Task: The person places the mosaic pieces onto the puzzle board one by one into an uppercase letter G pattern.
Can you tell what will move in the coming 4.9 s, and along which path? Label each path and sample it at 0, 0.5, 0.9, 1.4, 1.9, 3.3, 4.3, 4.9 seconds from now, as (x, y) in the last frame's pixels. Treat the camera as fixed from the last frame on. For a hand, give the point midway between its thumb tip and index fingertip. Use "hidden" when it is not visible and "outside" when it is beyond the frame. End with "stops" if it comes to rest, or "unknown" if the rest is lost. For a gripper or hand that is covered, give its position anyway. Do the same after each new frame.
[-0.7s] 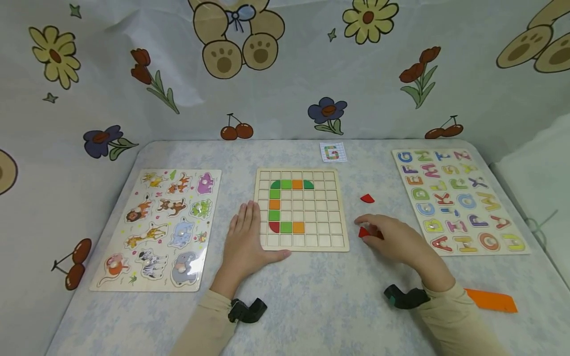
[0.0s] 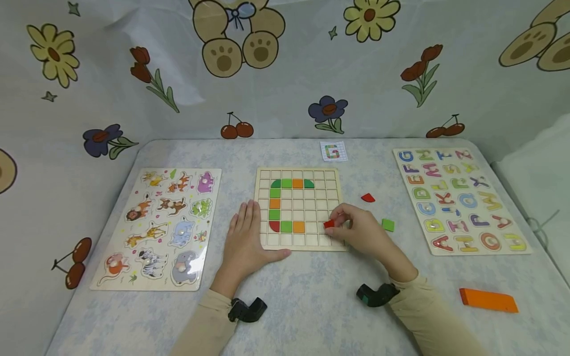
red quarter-circle mosaic piece: (329, 224) (311, 224) stops
green square mosaic piece: (388, 225) (388, 225) (388, 225) (388, 225) (387, 224) (316, 215) (311, 216) (311, 216)
right hand: (333, 228) (315, 227) (314, 232) (359, 216) (392, 226) (317, 216) (349, 214) (386, 239)

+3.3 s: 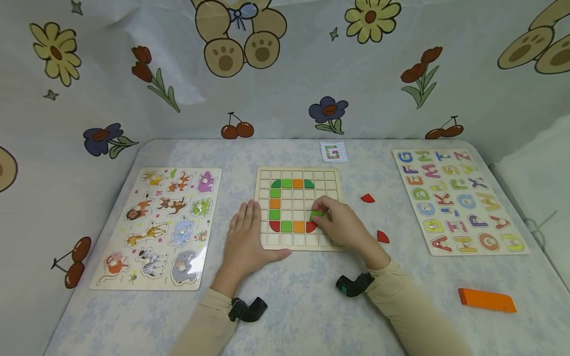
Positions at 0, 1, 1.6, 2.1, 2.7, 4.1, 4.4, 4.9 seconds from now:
red quarter-circle mosaic piece: (382, 237) hidden (380, 236) (366, 220) (315, 205) (310, 205) stops
red quarter-circle mosaic piece: (367, 199) (367, 199) (367, 199) (367, 199) (367, 199) (368, 198) (369, 198) (343, 195)
right hand: (317, 216) (349, 214) (386, 239) (369, 223) (319, 207) (370, 198) (372, 200) (343, 198)

